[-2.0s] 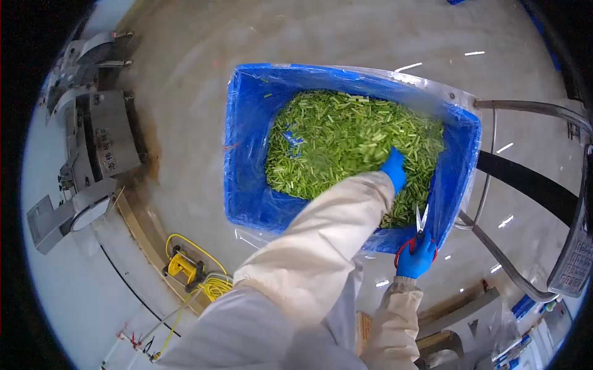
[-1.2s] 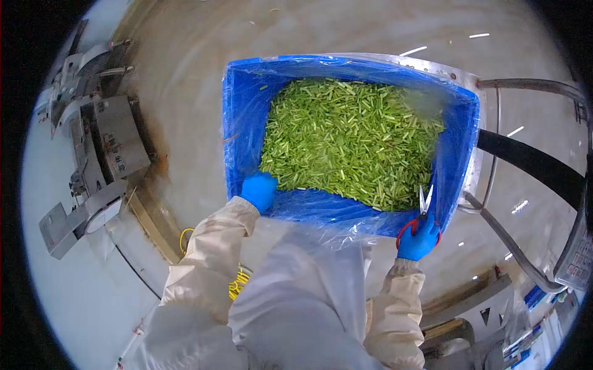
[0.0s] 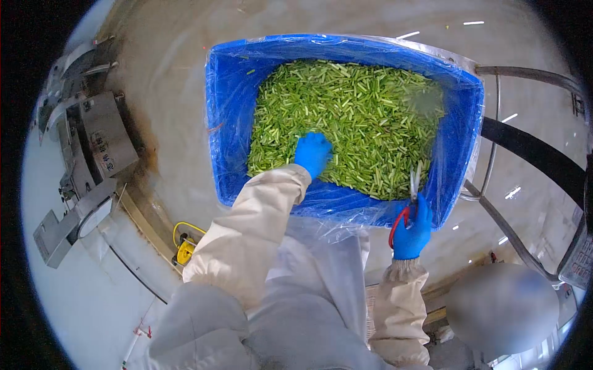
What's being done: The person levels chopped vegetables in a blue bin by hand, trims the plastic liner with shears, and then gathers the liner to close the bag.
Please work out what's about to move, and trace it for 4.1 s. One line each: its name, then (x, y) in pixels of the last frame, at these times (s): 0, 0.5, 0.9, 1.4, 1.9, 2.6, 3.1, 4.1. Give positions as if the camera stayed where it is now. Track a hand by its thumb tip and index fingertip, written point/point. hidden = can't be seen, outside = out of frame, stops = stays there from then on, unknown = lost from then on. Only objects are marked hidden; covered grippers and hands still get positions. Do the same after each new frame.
red-handled shears: (412, 203) (364, 200) (364, 204) (343, 206) (367, 211) (369, 218) (415, 216) (432, 205)
green stalk piece: hidden (343, 161) (337, 160) (329, 160) hidden hidden hidden hidden
left hand: (325, 151)/(326, 145) (336, 167)/(338, 167) (327, 167)/(327, 166) (319, 162)/(317, 157) (302, 171)/(302, 167) (295, 126)/(306, 115) (300, 163)/(306, 154) (310, 138)/(310, 131)
right hand: (405, 212)/(421, 196) (357, 208)/(361, 201) (354, 212)/(356, 206) (334, 209)/(335, 211) (360, 212)/(359, 218) (366, 221)/(362, 220) (409, 222)/(421, 213) (423, 213)/(440, 200)

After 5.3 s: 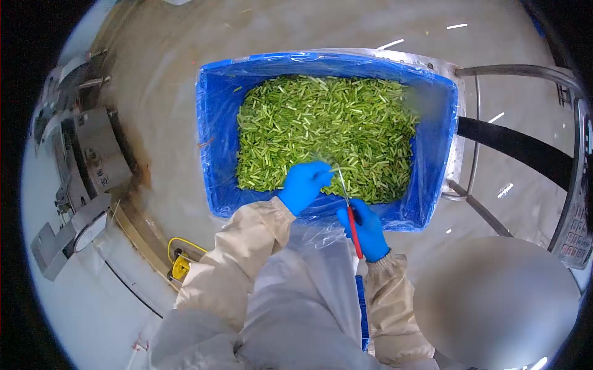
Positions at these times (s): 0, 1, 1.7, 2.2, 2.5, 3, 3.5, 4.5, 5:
red-handled shears: (349, 209) (402, 211) (401, 211) (410, 209) (411, 208) (410, 207) (409, 207) (357, 191) (355, 193)
left hand: (329, 175)/(330, 173) (300, 107)/(296, 100) (369, 120)/(381, 112) (337, 145)/(331, 137) (280, 133)/(279, 129) (266, 182)/(265, 177) (289, 174)/(288, 171) (344, 133)/(355, 127) (351, 141)/(357, 133)
right hand: (339, 214)/(346, 206) (406, 209)/(395, 212) (404, 211)/(395, 213) (414, 208)/(405, 207) (414, 207)/(405, 207) (412, 207)/(406, 209) (413, 206)/(405, 204) (350, 193)/(347, 194) (349, 191)/(345, 194)

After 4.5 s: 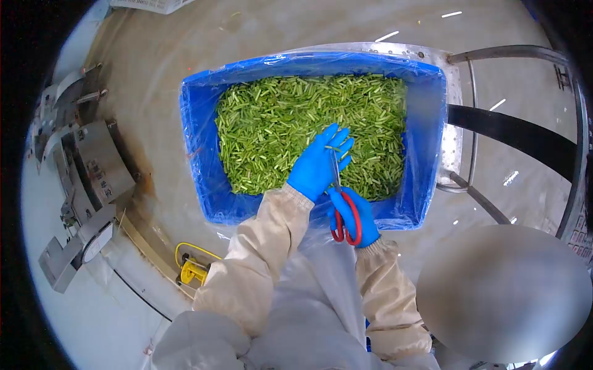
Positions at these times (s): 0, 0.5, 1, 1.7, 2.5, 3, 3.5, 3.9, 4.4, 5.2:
red-handled shears: (340, 192) (338, 194) (369, 199) (370, 192) (393, 209) (402, 207) (341, 196) (327, 201) (370, 209) (370, 213)
left hand: (322, 134)/(336, 125) (331, 141)/(340, 132) (337, 114)/(338, 110) (345, 127)/(345, 125) (290, 178)/(290, 167) (270, 101)/(272, 93) (296, 142)/(296, 138) (305, 175)/(303, 169) (228, 159)/(226, 155) (325, 110)/(311, 112)
right hand: (332, 194)/(331, 196) (332, 192)/(329, 196) (367, 201)/(364, 206) (361, 195)/(362, 193) (388, 210)/(388, 217) (406, 207)/(396, 206) (331, 205)/(339, 192) (316, 209)/(324, 203) (365, 211)/(364, 214) (365, 216)/(361, 212)

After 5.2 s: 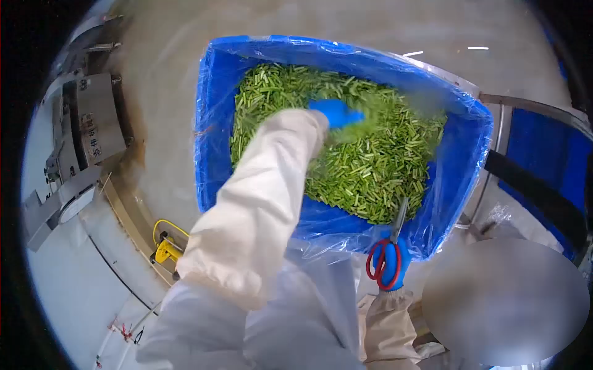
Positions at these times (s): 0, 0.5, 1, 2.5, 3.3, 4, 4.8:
red-handled shears: (392, 241) (396, 241) (397, 241) (410, 249) (416, 240) stops
left hand: (364, 119)/(344, 116) (265, 207)/(275, 198) (290, 172)/(299, 161) (258, 188)/(265, 178) (408, 170)/(412, 166) (260, 189)/(272, 174) (361, 204)/(371, 197)
right hand: (387, 244)/(382, 239) (392, 244)/(390, 244) (392, 244)/(390, 241) (398, 253)/(400, 245) (408, 249)/(425, 234) stops

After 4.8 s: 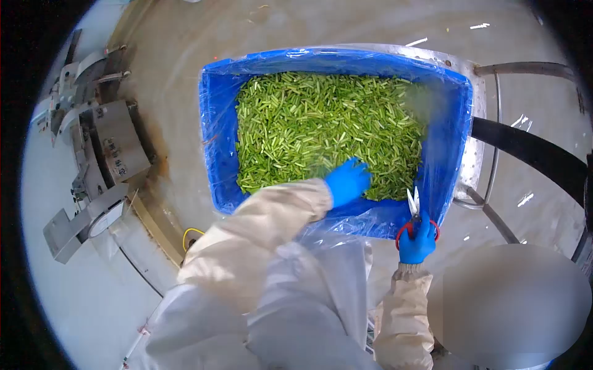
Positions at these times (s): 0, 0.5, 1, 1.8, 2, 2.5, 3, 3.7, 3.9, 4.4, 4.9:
red-handled shears: (416, 218) (417, 221) (416, 219) (417, 216) (418, 216) (375, 184) (374, 208) (439, 220) stops
pile of chopped green vegetables: (328, 134) (331, 132) (333, 133) (332, 132) (332, 132) (332, 132) (332, 132) (342, 128) (338, 127) (339, 126) (338, 134)
left hand: (358, 189)/(367, 182) (401, 160)/(409, 165) (337, 102)/(336, 101) (330, 126)/(328, 121) (344, 109)/(340, 105) (345, 132)/(345, 135) (330, 155)/(332, 150) (427, 122)/(427, 108) (357, 158)/(360, 144) (415, 133)/(408, 123) (307, 162)/(315, 157)
right hand: (407, 229)/(424, 212) (411, 231)/(425, 213) (407, 230)/(424, 213) (407, 227)/(425, 211) (409, 228)/(427, 211) (363, 188)/(373, 177) (365, 209)/(370, 204) (435, 222)/(430, 224) (433, 222)/(432, 218) (432, 220)/(433, 211) (434, 217)/(437, 208)

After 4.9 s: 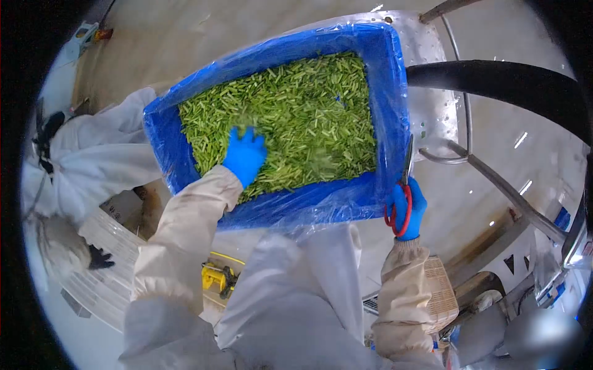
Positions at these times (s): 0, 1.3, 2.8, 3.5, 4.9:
red-handled shears: (404, 185) (397, 195) (321, 215) (329, 204) (305, 211)
left hand: (256, 164)/(264, 157) (241, 181)/(243, 163) (290, 185)/(282, 146) (232, 143)/(231, 140) (270, 186)/(269, 182)
right hand: (395, 186)/(398, 176) (387, 200)/(389, 190) (310, 226)/(319, 214) (320, 211)/(323, 204) (292, 221)/(303, 209)

